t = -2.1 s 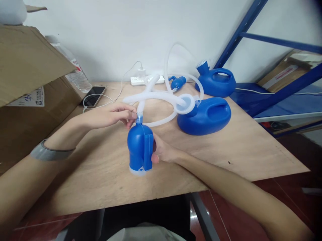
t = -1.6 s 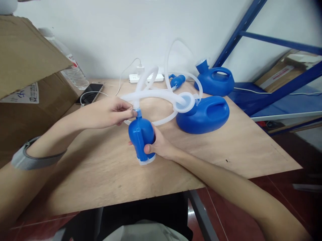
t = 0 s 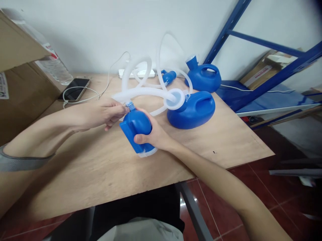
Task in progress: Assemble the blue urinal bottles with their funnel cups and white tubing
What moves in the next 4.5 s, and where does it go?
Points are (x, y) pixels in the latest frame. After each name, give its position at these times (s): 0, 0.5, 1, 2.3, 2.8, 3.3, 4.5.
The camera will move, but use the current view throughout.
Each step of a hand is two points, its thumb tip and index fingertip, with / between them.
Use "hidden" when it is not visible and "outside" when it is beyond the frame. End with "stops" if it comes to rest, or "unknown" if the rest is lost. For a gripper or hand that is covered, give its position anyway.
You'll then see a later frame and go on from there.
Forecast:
blue funnel cup with handle: (137, 131) (138, 130) (139, 128) (121, 132) (102, 131) (81, 131) (108, 135)
white corrugated tube: (143, 91) (141, 89) (143, 89) (142, 90) (137, 90) (133, 89) (136, 90)
left hand: (127, 113)/(112, 120) (132, 108)/(120, 119) (129, 106)/(113, 120) (136, 141)/(137, 98) unknown

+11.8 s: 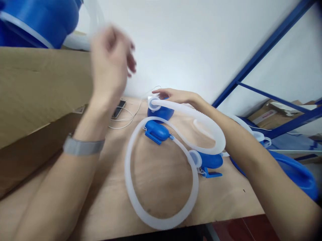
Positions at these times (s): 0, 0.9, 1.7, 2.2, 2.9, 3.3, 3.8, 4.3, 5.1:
blue urinal bottle with narrow neck: (161, 112) (168, 121) (172, 120) (171, 121) (173, 122) (177, 123) (177, 127) stops
white corrugated tube: (156, 223) (140, 189) (140, 194) (142, 195) (141, 192) (129, 186) (156, 181) (107, 173) (133, 197)
left hand: (134, 51)/(137, 55) (160, 107)/(154, 100) (160, 108)/(156, 101) (161, 108)/(155, 102) (160, 109)/(155, 102) (164, 109)/(159, 102) (159, 99)/(153, 105) (165, 100)/(157, 102) (149, 120)/(147, 112)
right hand: (157, 107)/(151, 97) (148, 90)/(150, 94) (147, 92)/(148, 97) (147, 96)/(148, 96) (148, 90)/(148, 94) (160, 120)/(150, 107) (157, 124)/(158, 116) (158, 122)/(152, 110) (160, 121)/(158, 111)

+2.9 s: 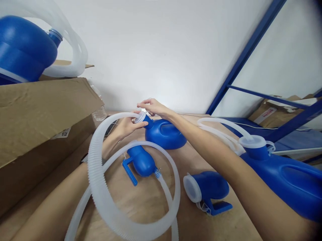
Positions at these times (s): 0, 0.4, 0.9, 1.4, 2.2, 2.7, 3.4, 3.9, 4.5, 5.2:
blue urinal bottle with narrow neck: (165, 134) (169, 135) (170, 139) stops
white corrugated tube: (128, 228) (112, 223) (146, 210) (80, 211) (122, 234) (102, 207) stops
white plastic ring: hidden hidden hidden (148, 121) (148, 121) (150, 120) (152, 120) (144, 122) (154, 117) (153, 117)
left hand: (149, 122)/(145, 116) (153, 122)/(149, 115) (146, 113)/(143, 119) (151, 114)/(146, 115) (140, 134)/(139, 126) (152, 121)/(149, 123) (159, 124)/(150, 124) (143, 107)/(141, 110) (159, 123)/(146, 122) (160, 123)/(146, 121)
right hand: (136, 105)/(138, 108) (149, 134)/(140, 121) (148, 138)/(150, 129) (149, 136)/(142, 124) (151, 135)/(150, 124) (151, 134)/(147, 124) (151, 133)/(151, 124) (149, 132)/(148, 123) stops

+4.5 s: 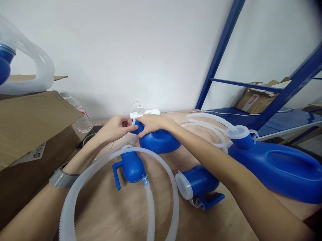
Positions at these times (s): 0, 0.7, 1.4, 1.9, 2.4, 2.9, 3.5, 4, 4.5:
blue funnel cup with handle: (200, 182) (200, 182) (200, 182) (200, 182) (200, 163) (201, 146) stops
blue funnel cup with handle: (132, 165) (132, 165) (132, 165) (132, 165) (132, 165) (132, 165) (132, 165) (135, 170) (139, 176)
white corrugated tube: (68, 218) (68, 218) (68, 218) (68, 218) (68, 218) (68, 218) (68, 218) (68, 218) outside
white plastic ring: (134, 123) (134, 122) (123, 114) (125, 139) hidden hidden hidden hidden hidden
left hand: (140, 127)/(128, 129) (142, 127)/(127, 127) (132, 116)/(121, 120) (130, 137)/(121, 144) (132, 141)/(129, 144) (128, 151)/(127, 151) (132, 152)/(134, 149) (136, 161)/(137, 153) (137, 159)/(137, 154)
right hand: (136, 138)/(135, 127) (137, 138)/(133, 128) (137, 141)/(135, 130) (179, 178)/(166, 156) unknown

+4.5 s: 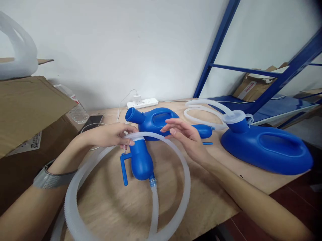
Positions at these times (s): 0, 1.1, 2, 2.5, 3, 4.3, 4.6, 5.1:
blue funnel cup with handle: (141, 160) (162, 145) (138, 164) (137, 171) (146, 184) (141, 172) (138, 167) (139, 169)
white corrugated tube: (80, 231) (146, 220) outside stops
translucent funnel cap: hidden hidden (155, 156) (163, 154) (179, 170) stops
right hand: (168, 128)/(164, 121) (170, 129)/(160, 128) (152, 168)/(143, 147) (159, 160)/(148, 153) (148, 167)/(144, 161) (157, 150)/(155, 150) (152, 164)/(157, 161) (151, 180)/(151, 160)

